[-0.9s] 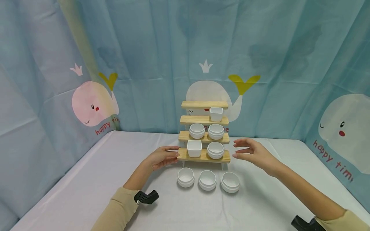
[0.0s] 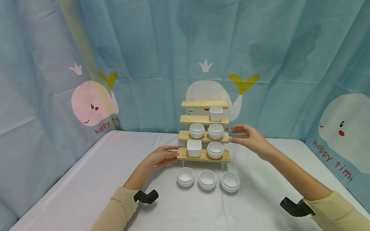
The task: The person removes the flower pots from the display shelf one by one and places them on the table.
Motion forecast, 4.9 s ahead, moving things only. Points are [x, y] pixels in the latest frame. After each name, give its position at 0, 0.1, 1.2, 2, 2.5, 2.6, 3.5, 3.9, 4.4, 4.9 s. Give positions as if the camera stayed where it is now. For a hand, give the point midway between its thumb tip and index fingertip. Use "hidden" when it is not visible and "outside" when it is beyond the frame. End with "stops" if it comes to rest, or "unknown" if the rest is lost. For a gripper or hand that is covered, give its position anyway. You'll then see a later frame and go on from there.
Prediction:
right hand: [227, 134] [227, 133] [224, 121] [222, 113] [218, 111] stops

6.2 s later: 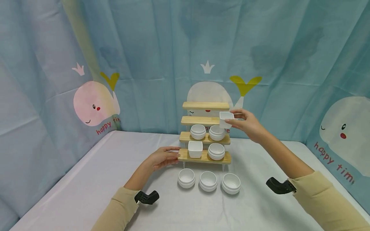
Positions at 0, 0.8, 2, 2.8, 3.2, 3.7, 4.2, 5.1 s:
white square flower pot: [226, 120] [236, 129] [250, 148] [254, 164] [253, 172] [251, 179] [251, 184] [252, 185]
right hand: [225, 116] [235, 127] [250, 147] [255, 163] [253, 171] [251, 178] [252, 182] [251, 170]

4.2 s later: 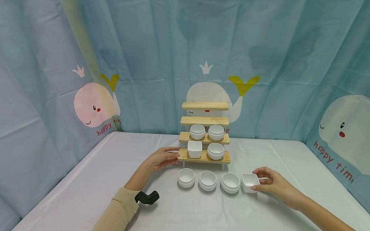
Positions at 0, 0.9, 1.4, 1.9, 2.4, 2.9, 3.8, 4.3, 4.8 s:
right hand: [251, 182] [251, 169] [247, 154] [238, 143] [231, 135] [223, 127] [209, 121] [203, 122] [198, 122]

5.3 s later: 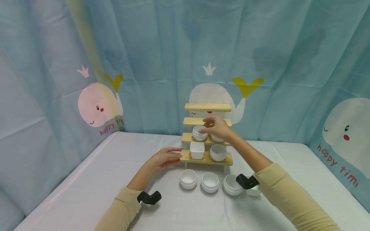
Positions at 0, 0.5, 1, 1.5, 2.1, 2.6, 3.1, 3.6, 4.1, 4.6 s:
right hand: [198, 126] [196, 129] [195, 131] [194, 131] [193, 132] [195, 129] [197, 126] [197, 125] [195, 129] [193, 135]

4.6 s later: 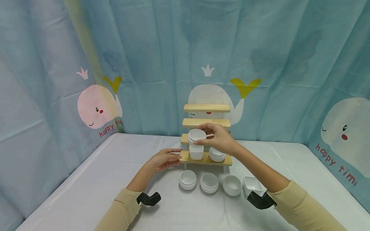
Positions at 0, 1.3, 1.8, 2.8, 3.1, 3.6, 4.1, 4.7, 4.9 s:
white round flower pot: [197, 138] [190, 164] [189, 176] [187, 193] [186, 196] [186, 199] stops
right hand: [192, 136] [185, 163] [183, 175] [181, 194] [180, 197] [180, 201] [180, 202] [181, 201] [182, 198]

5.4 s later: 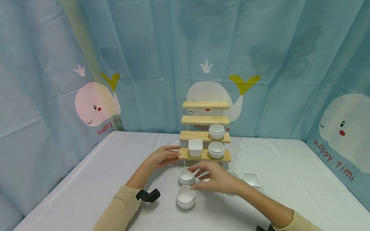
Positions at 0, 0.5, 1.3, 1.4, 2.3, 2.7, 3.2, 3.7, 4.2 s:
right hand: [186, 181] [192, 169] [203, 153] [205, 151] [219, 136] [221, 136] [221, 135] [221, 131] [218, 129]

